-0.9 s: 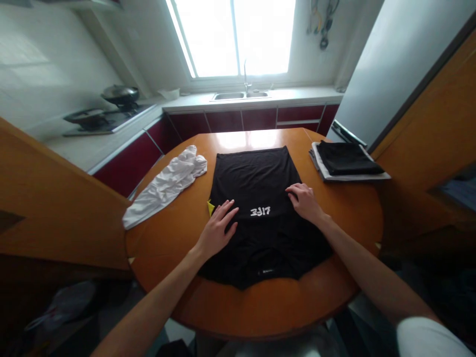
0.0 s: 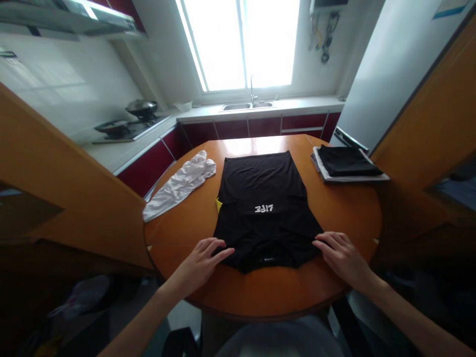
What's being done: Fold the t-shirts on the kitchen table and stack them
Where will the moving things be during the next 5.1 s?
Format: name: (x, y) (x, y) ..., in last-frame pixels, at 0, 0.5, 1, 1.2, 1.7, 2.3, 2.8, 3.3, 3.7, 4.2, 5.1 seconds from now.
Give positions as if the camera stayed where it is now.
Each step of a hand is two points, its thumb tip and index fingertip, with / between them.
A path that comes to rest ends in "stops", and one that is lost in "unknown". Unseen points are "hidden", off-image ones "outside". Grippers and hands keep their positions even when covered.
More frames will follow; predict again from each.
black printed t-shirt: (263, 212) (264, 212) (267, 235) (266, 224) (263, 207) stops
left hand: (210, 257)/(233, 249) (214, 260)/(225, 259) (205, 284)/(213, 292) (206, 257)/(211, 256) (222, 210)/(221, 210) (220, 205)/(220, 204) (240, 230)/(239, 211) (253, 220)/(250, 204) (233, 247)/(239, 234) (218, 251)/(227, 246) (234, 198)/(235, 200)
right hand: (325, 248)/(312, 244) (330, 252)/(318, 251) (348, 272)/(341, 280) (337, 241)/(332, 243) (300, 197)/(301, 198) (300, 193)/(300, 194) (291, 220)/(290, 205) (278, 212)/(278, 198) (299, 232)/(291, 215) (319, 237)/(310, 232) (293, 191)/(292, 194)

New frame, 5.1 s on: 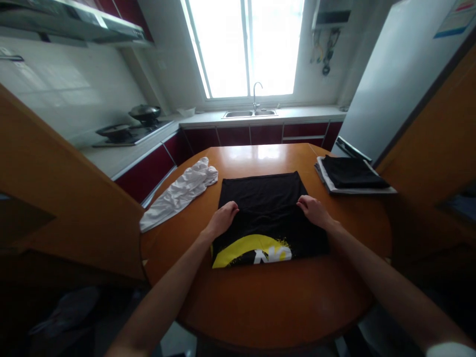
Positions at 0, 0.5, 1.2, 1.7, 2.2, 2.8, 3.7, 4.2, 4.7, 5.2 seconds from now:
black printed t-shirt: (266, 218) (264, 216) (265, 217) (266, 217) (269, 248) (267, 232) (267, 229) (269, 229) (263, 230) (263, 231)
left hand: (237, 209)/(238, 211) (236, 212)/(238, 206) (232, 241)/(235, 225) (216, 261)/(228, 259) (188, 298)/(200, 301) (218, 214)/(220, 213) (261, 236)/(260, 219) (266, 227)/(265, 211) (262, 219)/(260, 205) (261, 215)/(258, 201)
right hand: (298, 203)/(297, 205) (298, 207)/(295, 204) (302, 232)/(297, 220) (327, 248)/(318, 246) (353, 267)/(352, 273) (302, 195)/(299, 197) (267, 235)/(267, 217) (271, 218)/(271, 204) (284, 206)/(288, 194) (293, 200)/(297, 191)

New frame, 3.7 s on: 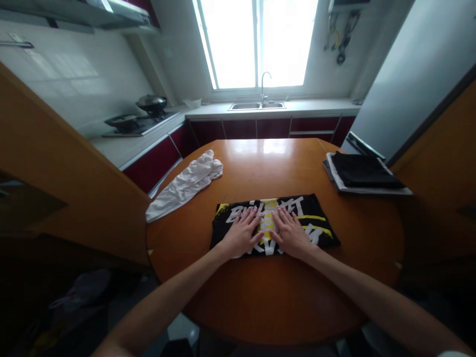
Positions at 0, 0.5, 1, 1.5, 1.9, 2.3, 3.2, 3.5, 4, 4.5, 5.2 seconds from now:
black printed t-shirt: (271, 226) (273, 226) (267, 227) (267, 227) (266, 226) (264, 230) (272, 225) (287, 226) (288, 222) (305, 218) (299, 219)
left hand: (264, 233)/(264, 215) (270, 224)/(270, 208) (267, 215)/(265, 202) (265, 211)/(263, 197) (266, 216)/(266, 203) (223, 208)/(218, 208) (237, 203)/(237, 194) (261, 205)/(264, 202) (267, 213)/(271, 210) (287, 245)/(297, 234) (287, 252)/(299, 238)
right hand: (271, 232)/(272, 213) (276, 215)/(276, 201) (290, 203)/(294, 191) (299, 198)/(303, 189) (300, 196)/(303, 189) (295, 199)/(294, 192) (254, 235)/(248, 230) (258, 225)/(258, 222) (298, 210)/(293, 205) (323, 210)/(316, 204) (302, 212)/(301, 199)

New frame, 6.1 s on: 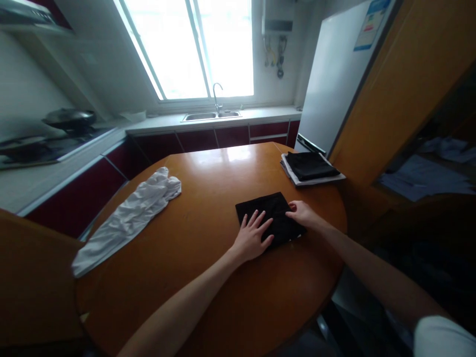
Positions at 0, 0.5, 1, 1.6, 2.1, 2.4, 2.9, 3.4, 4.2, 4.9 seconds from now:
black printed t-shirt: (271, 219) (269, 220) (271, 219) (313, 170) (313, 155) (311, 159) (312, 161) (311, 163) (311, 161) (307, 165)
left hand: (272, 235)/(272, 218) (271, 233)/(270, 219) (270, 230)/(271, 217) (269, 232)/(274, 218) (267, 233)/(275, 220) (266, 234)/(275, 222) (265, 236)/(275, 224) (265, 237)/(275, 229) stops
right hand: (286, 213)/(286, 207) (280, 210)/(287, 213) (284, 201)/(286, 197) (309, 152)/(310, 145) (320, 141)/(322, 138) (320, 151)/(323, 148) (323, 158)/(321, 151) (322, 159)/(325, 155) (286, 159)/(289, 153) (320, 158)/(321, 158)

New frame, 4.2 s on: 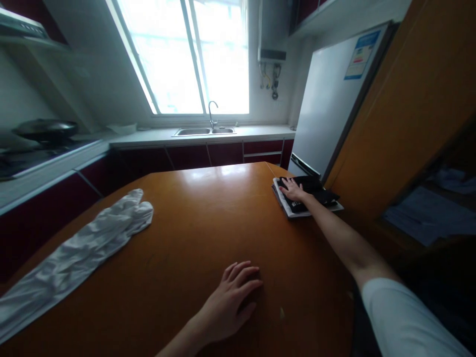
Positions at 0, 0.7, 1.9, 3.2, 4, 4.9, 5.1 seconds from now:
black printed t-shirt: (306, 191) (302, 193) (309, 191) (307, 204) stops
white t-shirt: (86, 248) (86, 248) (86, 248) (107, 249) (214, 257) (214, 290) (226, 280)
left hand: (250, 305)/(264, 287) (252, 310)/(264, 290) (248, 305)/(265, 287) (128, 256)/(124, 243) (178, 250)/(180, 241) (195, 252)/(196, 245) (193, 252)/(193, 247)
right hand: (279, 185)/(282, 178) (317, 186)/(318, 185) (280, 181)/(283, 174) (245, 235)/(246, 226) (231, 245)/(228, 233) (231, 255)/(225, 249) (241, 240)/(231, 235)

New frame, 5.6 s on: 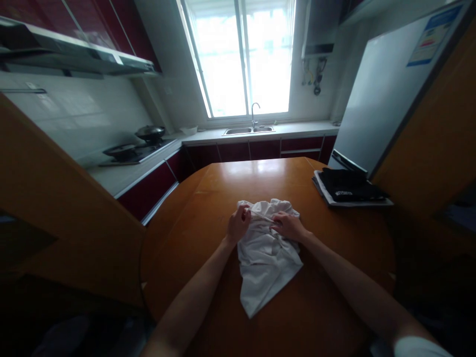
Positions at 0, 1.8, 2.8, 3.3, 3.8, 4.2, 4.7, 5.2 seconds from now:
white t-shirt: (268, 250) (279, 215) (257, 199) (252, 223) (251, 228) (251, 239) (259, 262) (259, 262)
left hand: (249, 211)/(250, 209) (265, 185)/(269, 191) (235, 210)/(238, 206) (242, 220)/(237, 225) (251, 217)/(253, 209) (240, 222)/(240, 211) (226, 210)/(227, 210) (252, 197)/(246, 198)
right hand: (272, 225)/(273, 222) (270, 135)/(267, 135) (270, 221)/(268, 216) (287, 229)/(287, 224) (243, 276)/(252, 257) (292, 268)/(294, 253) (288, 224)/(290, 228) (264, 200)/(266, 200)

